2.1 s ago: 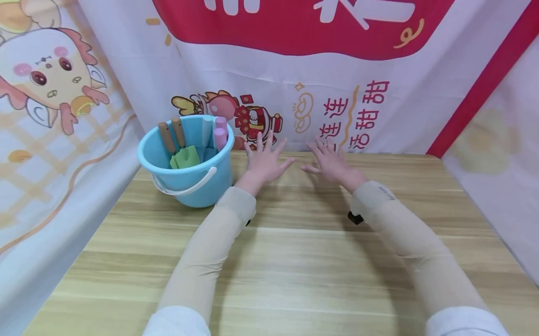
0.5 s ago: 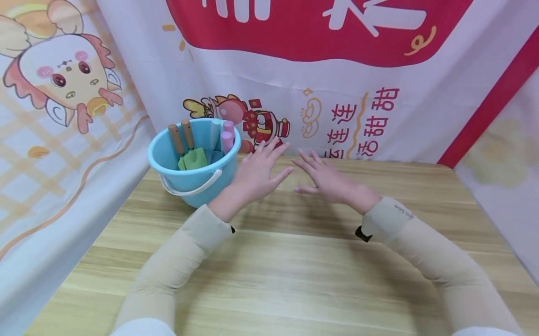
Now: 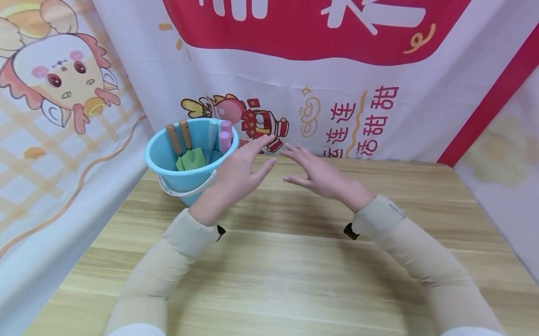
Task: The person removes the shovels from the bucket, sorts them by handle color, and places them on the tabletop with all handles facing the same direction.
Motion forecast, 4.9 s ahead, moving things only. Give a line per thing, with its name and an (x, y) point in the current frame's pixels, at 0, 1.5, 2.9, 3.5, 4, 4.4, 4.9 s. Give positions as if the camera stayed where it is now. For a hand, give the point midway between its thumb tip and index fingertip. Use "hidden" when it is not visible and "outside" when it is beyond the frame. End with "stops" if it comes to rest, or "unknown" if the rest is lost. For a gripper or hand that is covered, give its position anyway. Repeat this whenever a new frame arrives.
light blue plastic bucket: (193, 167) (193, 167) (196, 168) (196, 168) (198, 169) (203, 169) (208, 170)
left hand: (271, 148) (150, 124) (143, 141) (145, 143) (148, 145) (152, 146) (157, 147)
right hand: (278, 165) (242, 150) (235, 145) (233, 144) (235, 144) (239, 144) (245, 146)

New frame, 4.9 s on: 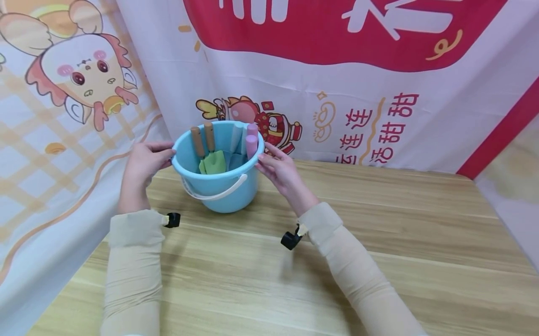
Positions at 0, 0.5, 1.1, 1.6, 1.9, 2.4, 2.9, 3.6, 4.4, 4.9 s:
light blue plastic bucket: (221, 172) (227, 173) (234, 173) (240, 173) (244, 174) (251, 174) (258, 175) (267, 176) (277, 177) (281, 178)
left hand: (172, 146) (178, 146) (186, 148) (193, 147) (196, 147) (203, 147) (211, 147) (221, 148) (231, 149) (235, 150)
right hand: (258, 148) (265, 149) (273, 150) (280, 151) (284, 152) (291, 153) (300, 155) (310, 157) (320, 159) (325, 159)

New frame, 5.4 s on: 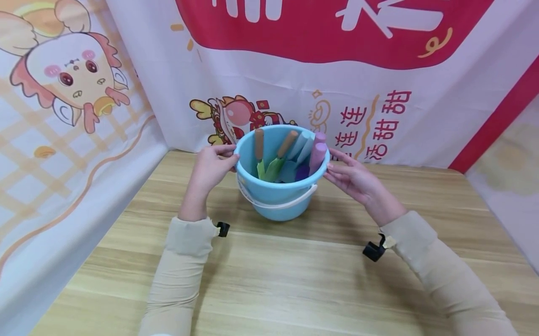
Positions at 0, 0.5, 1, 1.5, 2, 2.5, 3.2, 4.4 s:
purple shovel with pink handle: (316, 161) (316, 161) (316, 161) (316, 161) (316, 161) (319, 160) (320, 157) (333, 141)
left hand: (234, 151) (235, 152) (234, 153) (238, 146) (247, 147) unknown
right hand: (324, 158) (324, 157) (326, 155) (324, 148) (313, 149) (306, 154) (307, 149) (333, 115)

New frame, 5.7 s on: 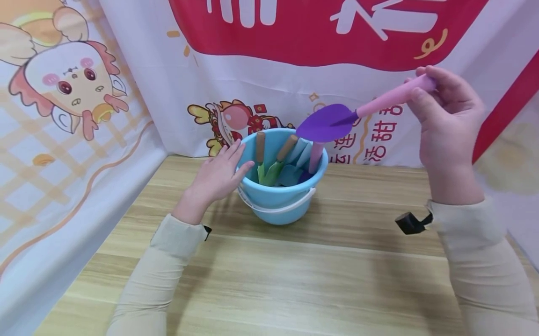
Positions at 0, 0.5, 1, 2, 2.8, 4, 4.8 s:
purple shovel with pink handle: (360, 112) (388, 117) (413, 122) (399, 152) (377, 171) (367, 186) (368, 187)

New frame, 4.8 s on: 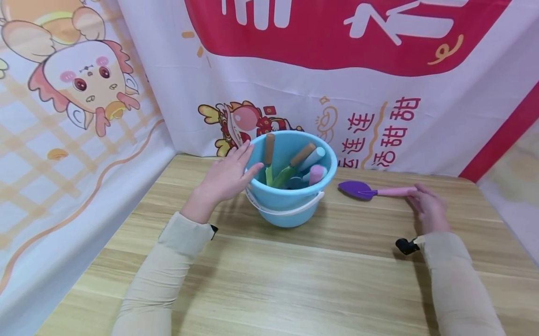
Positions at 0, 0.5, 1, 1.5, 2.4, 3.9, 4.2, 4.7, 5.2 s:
purple shovel with pink handle: (314, 178) (314, 178) (314, 178) (314, 178) (314, 178) (314, 178) (314, 178) (265, 179) (273, 181)
right hand: (404, 187) (404, 187) (406, 186) (417, 178) (416, 140) (272, 148) (259, 159) (252, 170) (258, 168)

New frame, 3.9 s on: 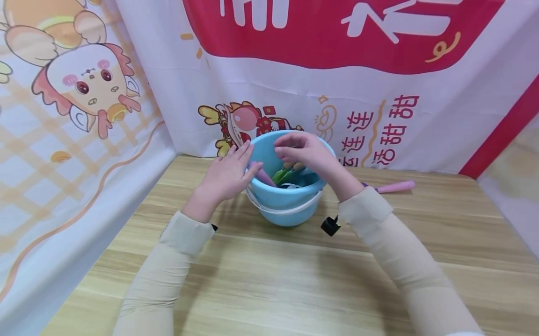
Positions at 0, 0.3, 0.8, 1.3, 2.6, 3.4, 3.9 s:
purple shovel with pink handle: (266, 179) (266, 179) (265, 178) (273, 179) (289, 156) (305, 139) (330, 120)
right hand: (271, 147) (259, 159) (252, 170) (258, 168) (302, 126) (325, 113) (362, 89)

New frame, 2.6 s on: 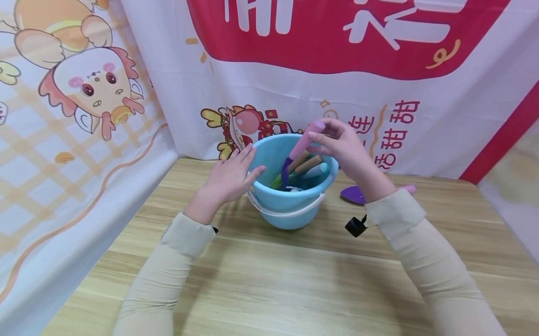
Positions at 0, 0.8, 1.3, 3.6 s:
purple shovel with pink handle: (291, 159) (307, 142) (332, 124) hidden
right hand: (304, 130) (328, 117) (365, 94) unknown

